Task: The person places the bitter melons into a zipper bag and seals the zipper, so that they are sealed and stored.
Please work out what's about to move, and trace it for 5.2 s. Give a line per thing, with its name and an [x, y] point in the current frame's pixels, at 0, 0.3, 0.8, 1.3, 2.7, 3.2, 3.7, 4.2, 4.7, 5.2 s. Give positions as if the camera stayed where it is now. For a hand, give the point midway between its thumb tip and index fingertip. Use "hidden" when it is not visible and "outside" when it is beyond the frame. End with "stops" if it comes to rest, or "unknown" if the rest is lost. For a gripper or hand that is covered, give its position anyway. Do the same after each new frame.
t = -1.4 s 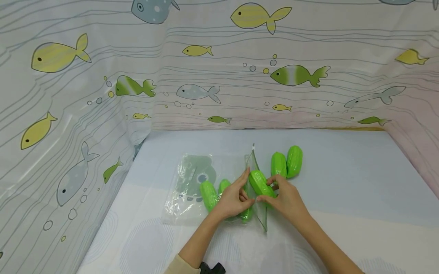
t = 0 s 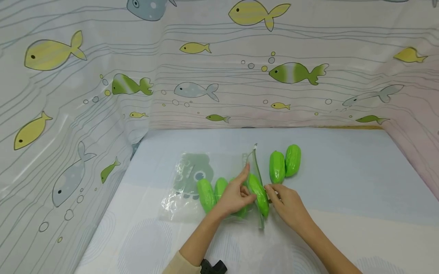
green bitter melon: [258, 194] [251, 198] [244, 204] stops
right hand: [261, 188] [255, 196] [253, 196] [264, 187] [268, 173] [268, 169] [269, 167] [273, 169] [272, 171] [273, 176]

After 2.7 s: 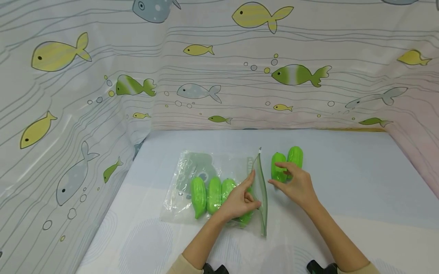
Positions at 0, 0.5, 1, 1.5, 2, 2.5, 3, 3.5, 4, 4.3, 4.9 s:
green bitter melon: [279, 168] [279, 168] [279, 168] [278, 168] [275, 169] [276, 175] [280, 174] [279, 174] [279, 173] [278, 176] [277, 179]
right hand: [270, 175] [270, 171] [271, 169] [275, 171] [274, 172] [275, 178] [279, 178] [278, 177] [277, 177] [276, 179] [274, 183]

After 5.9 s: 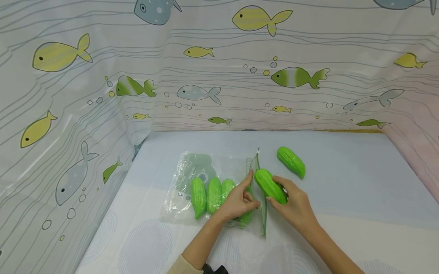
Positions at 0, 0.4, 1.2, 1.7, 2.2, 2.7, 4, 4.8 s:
green bitter melon: [270, 186] [267, 191] [260, 197] [253, 202] [249, 205] stops
right hand: [267, 191] [263, 195] [260, 198] [261, 197] [263, 192] [268, 184] [274, 178] [283, 170]

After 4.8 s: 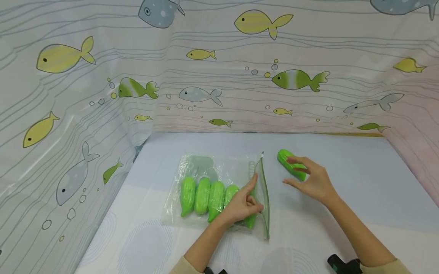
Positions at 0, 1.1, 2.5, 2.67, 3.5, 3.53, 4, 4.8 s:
right hand: [284, 173] [288, 167] [289, 165] [290, 165] [292, 171] [292, 171] [292, 173] [291, 175]

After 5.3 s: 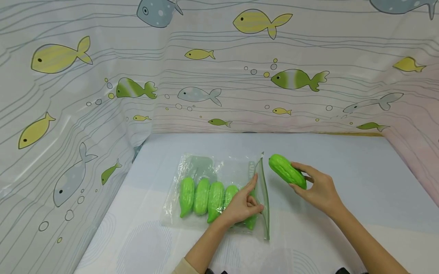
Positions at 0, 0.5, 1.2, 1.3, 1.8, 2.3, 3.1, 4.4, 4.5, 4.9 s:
green bitter melon: [287, 171] [287, 172] [284, 179] [283, 180] [282, 182] [280, 185] [276, 189] [262, 201] [261, 202] [258, 204]
right hand: [289, 177] [289, 178] [286, 184] [285, 185] [281, 186] [280, 190] [277, 195] [264, 200] stops

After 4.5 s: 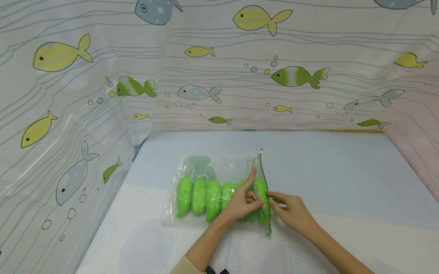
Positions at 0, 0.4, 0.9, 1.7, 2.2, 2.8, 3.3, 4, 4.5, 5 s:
green bitter melon: [262, 199] [259, 201] [256, 207] stops
left hand: [256, 186] [256, 184] [259, 185] [260, 185] [259, 180] [258, 179] [263, 188] [256, 200] [249, 200] [247, 201]
right hand: [263, 198] [262, 200] [266, 199] [264, 202] [264, 206] [267, 204] [266, 206] [261, 217] [261, 229] [272, 228]

